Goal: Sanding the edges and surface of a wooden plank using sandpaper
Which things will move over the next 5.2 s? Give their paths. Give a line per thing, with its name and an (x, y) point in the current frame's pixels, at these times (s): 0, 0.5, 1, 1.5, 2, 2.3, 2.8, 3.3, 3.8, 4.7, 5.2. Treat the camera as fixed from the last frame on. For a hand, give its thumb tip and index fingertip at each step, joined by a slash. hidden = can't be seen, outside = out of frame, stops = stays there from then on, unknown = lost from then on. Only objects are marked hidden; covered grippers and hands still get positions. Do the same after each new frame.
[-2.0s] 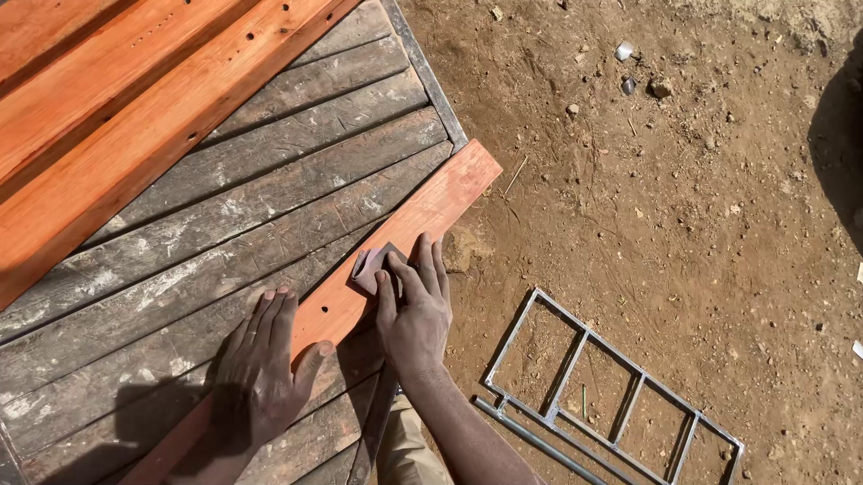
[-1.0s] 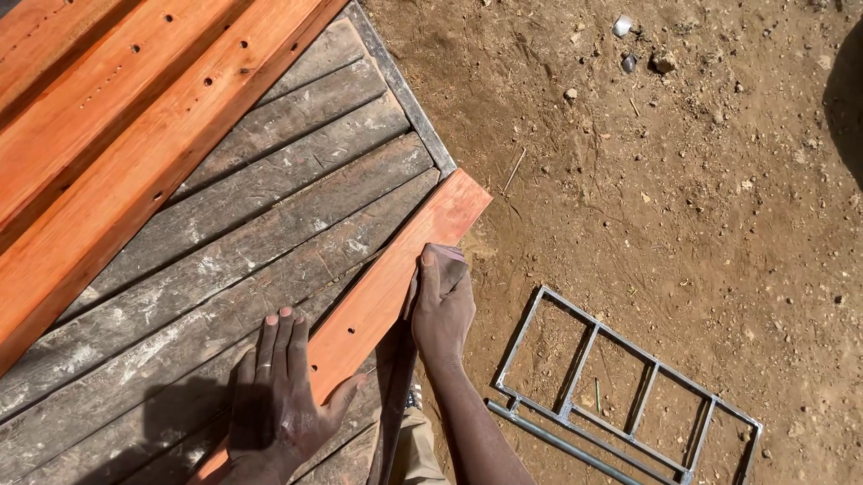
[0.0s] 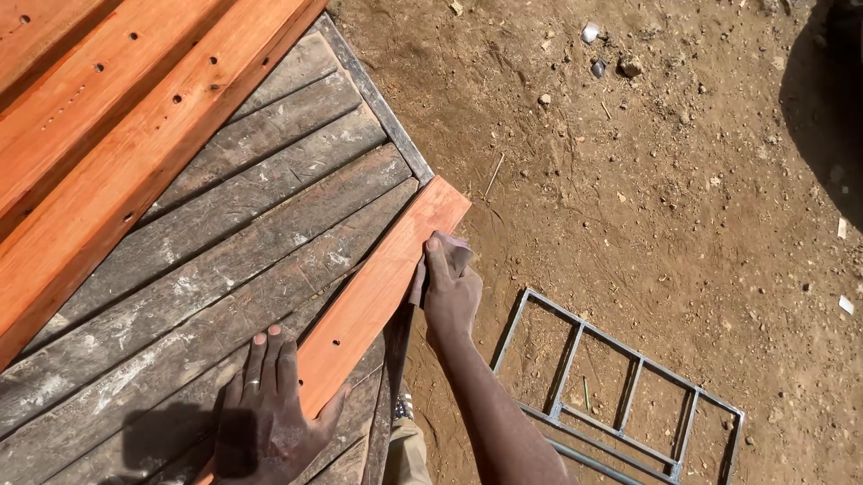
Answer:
folded sandpaper: (449, 257) (460, 209) (447, 209) (437, 247) (463, 194) (458, 214) (468, 204) (416, 260) (426, 245) (396, 253) (303, 354)
narrow orange wooden plank: (333, 353) (334, 349) (333, 348) (332, 346) (334, 348) (332, 349) (334, 346) (333, 345) (331, 347) (296, 387) outside
left hand: (342, 386)/(288, 344) (345, 382)/(294, 337) (342, 378)/(291, 335) (345, 378)/(290, 335) (344, 378)/(292, 335) (344, 381)/(291, 337) (345, 377)/(292, 333) (347, 372)/(293, 335) (345, 376)/(293, 337) (314, 392)/(270, 333) (314, 396)/(271, 338)
right hand: (433, 239)/(442, 282) (440, 194)/(443, 216) (430, 193)/(452, 215) (415, 234)/(444, 247) (450, 175)/(480, 207) (441, 196)/(445, 233) (449, 191)/(457, 229) (401, 250)/(402, 261) (409, 233)/(428, 256) (374, 251)/(409, 267) (319, 360)/(329, 368)

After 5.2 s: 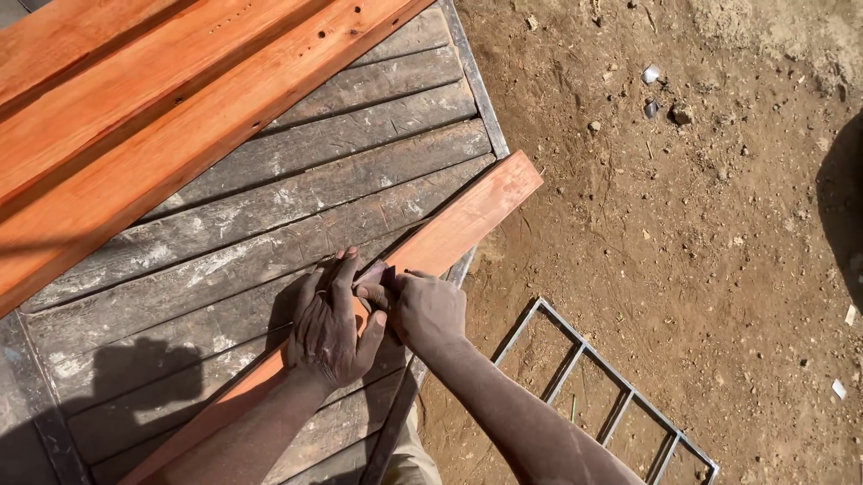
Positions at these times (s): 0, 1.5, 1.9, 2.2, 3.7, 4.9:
folded sandpaper: (375, 280) (548, 176) (565, 188) (568, 164) (564, 156) (569, 173)
narrow orange wooden plank: (276, 373) (392, 283) (396, 284) (452, 230) (456, 244) (454, 247)
left hand: (384, 314)/(361, 254) (402, 316)/(362, 255) (405, 310)/(371, 257) (466, 273)/(430, 193) (524, 220)/(502, 161) (529, 220)/(505, 165)
right hand: (390, 288)/(392, 300) (542, 155)/(544, 184) (574, 183)/(580, 172) (577, 154)/(575, 157) (561, 143)/(557, 173) (575, 170)/(582, 198)

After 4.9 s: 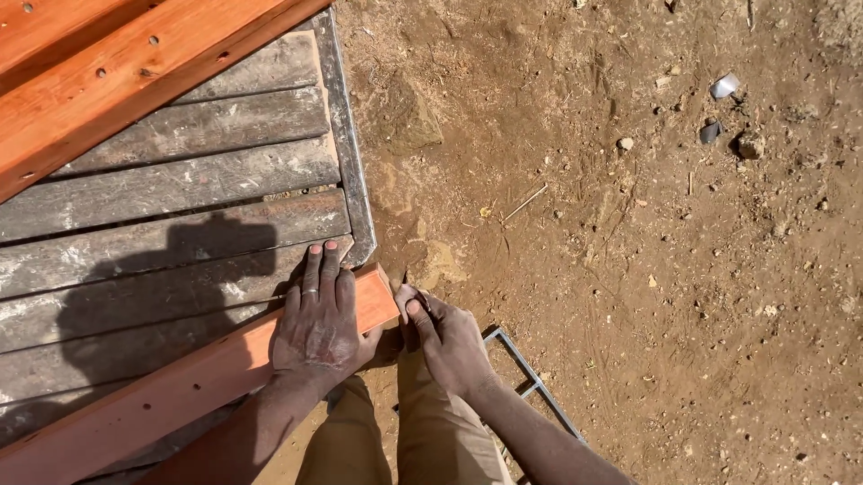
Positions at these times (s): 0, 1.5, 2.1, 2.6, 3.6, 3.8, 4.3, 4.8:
folded sandpaper: (407, 300) (406, 285) (392, 270) (373, 295) (245, 353) (126, 390) outside outside
narrow orange wooden plank: (222, 373) (226, 367) (213, 374) (127, 418) (55, 447) (82, 424) (40, 457) (8, 478)
left hand: (374, 327)/(347, 262) (376, 328)/(346, 264) (365, 325)/(344, 268) (356, 328)/(335, 271) (17, 449)/outside (38, 438)/(17, 406) (8, 457)/outside outside
right hand: (409, 302)/(418, 332) (402, 288)/(409, 308) (387, 273)/(384, 274) (370, 308)/(366, 281) (233, 374)/(241, 347) (189, 427)/(152, 388) outside outside

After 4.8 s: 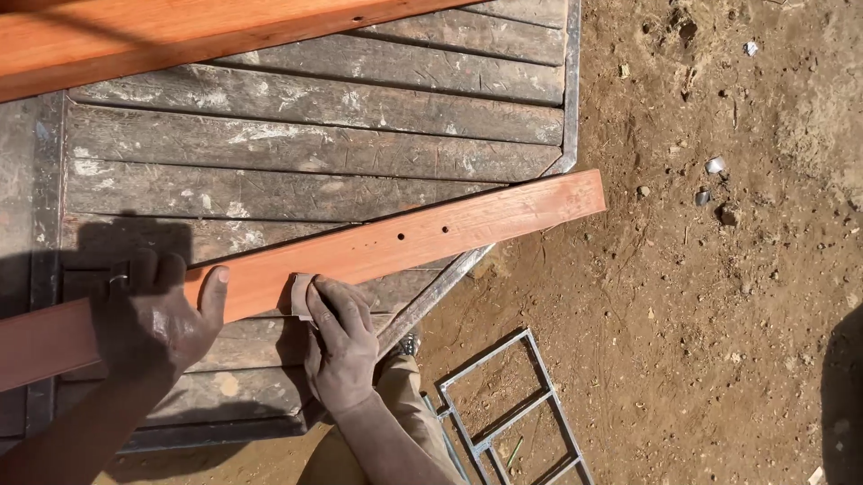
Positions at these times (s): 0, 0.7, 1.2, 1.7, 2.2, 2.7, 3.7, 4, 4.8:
folded sandpaper: (303, 296) (376, 273) (529, 204) (505, 206) (401, 268) (363, 268) (386, 231) (268, 260) (304, 280)
narrow orange wooden plank: (248, 286) (256, 284) (266, 279) (262, 284) (76, 335) (95, 326) (77, 337) (52, 345) (30, 360)
left hand: (136, 260)/(167, 247) (231, 278)/(185, 262) (225, 268)/(192, 292) (239, 273)/(194, 245) (229, 271)/(185, 274) (188, 229)/(177, 255) (143, 239)/(148, 254) (97, 242)/(102, 248) (41, 269)/(77, 259)
right hand: (320, 323)/(320, 288) (389, 297)/(385, 264) (538, 220)/(530, 207) (511, 233)/(514, 207) (401, 276)/(402, 273) (360, 268)/(318, 235) (344, 225)/(368, 218) (234, 241)/(257, 233) (237, 326)/(193, 281)

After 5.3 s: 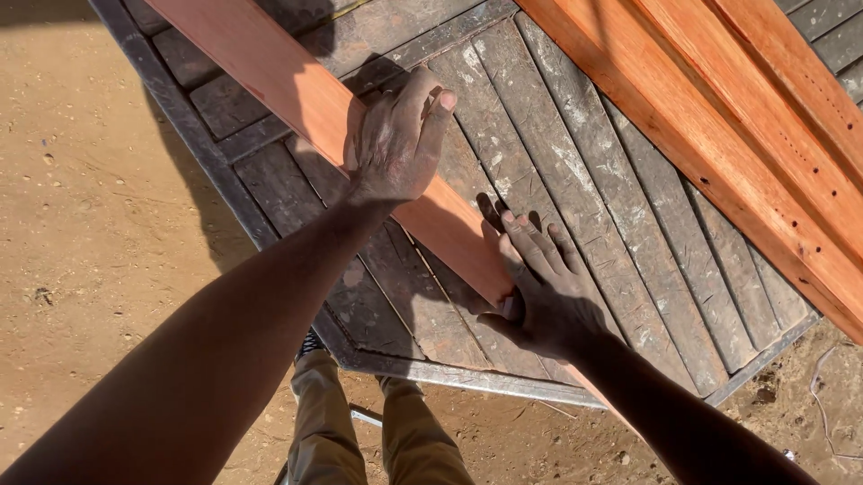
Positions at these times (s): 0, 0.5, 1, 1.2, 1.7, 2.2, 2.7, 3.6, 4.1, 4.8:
folded sandpaper: (510, 307) (457, 224) (256, 171) (277, 146) (352, 172) (284, 121) (280, 113) (360, 189) (262, 107) (305, 143)
narrow orange wooden plank: (334, 124) (372, 155) (326, 122) (325, 115) (332, 115) (318, 105) (328, 109) (323, 116) (323, 116) (327, 109)
left hand: (445, 90)/(435, 106) (399, 241)/(387, 227) (274, 191)/(273, 174) (296, 167)/(279, 122) (341, 156)/(310, 165) (270, 110)/(266, 111) (279, 115)/(290, 118) (354, 176)/(363, 181) (279, 118)/(285, 114) (310, 140)/(315, 126)
right hand: (475, 314)/(493, 230) (475, 189)/(483, 190) (466, 181)/(487, 182) (462, 167)/(481, 183) (467, 176)/(476, 188) (467, 176)/(480, 186) (470, 177)/(479, 185) (442, 194)/(466, 205) stops

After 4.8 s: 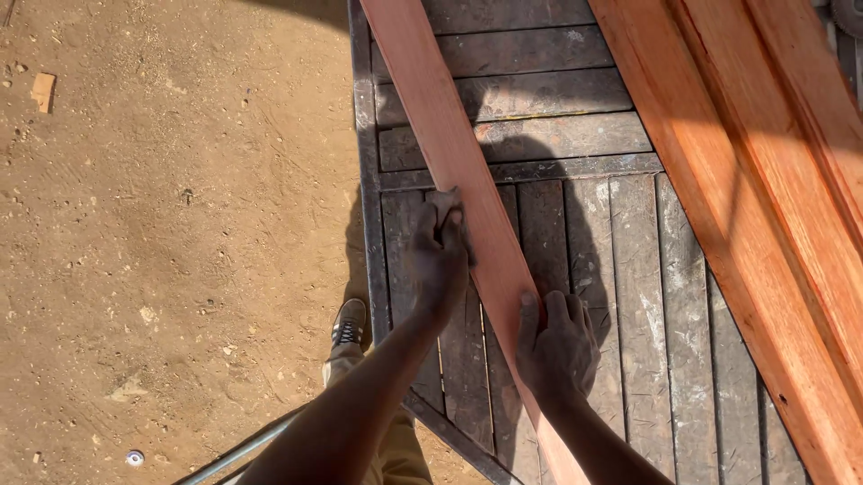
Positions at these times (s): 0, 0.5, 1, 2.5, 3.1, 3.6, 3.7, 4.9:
folded sandpaper: (446, 212) (389, 65) (487, 291) (481, 142) (472, 136) (453, 80) (438, 47) (487, 129)
narrow orange wooden plank: (473, 193) (466, 188) (469, 189) (448, 157) (444, 157) (444, 147) (443, 142) (445, 138)
left hand: (451, 211)/(460, 203) (399, 87)/(396, 106) (492, 289)/(473, 286) outside outside outside outside outside/(354, 1)
right hand: (531, 297)/(543, 314) (531, 297)/(543, 314) (531, 299)/(553, 302) (473, 145)/(499, 160) (465, 128)/(478, 133) (441, 82)/(477, 86) (425, 46)/(467, 46) (463, 119)/(473, 119)

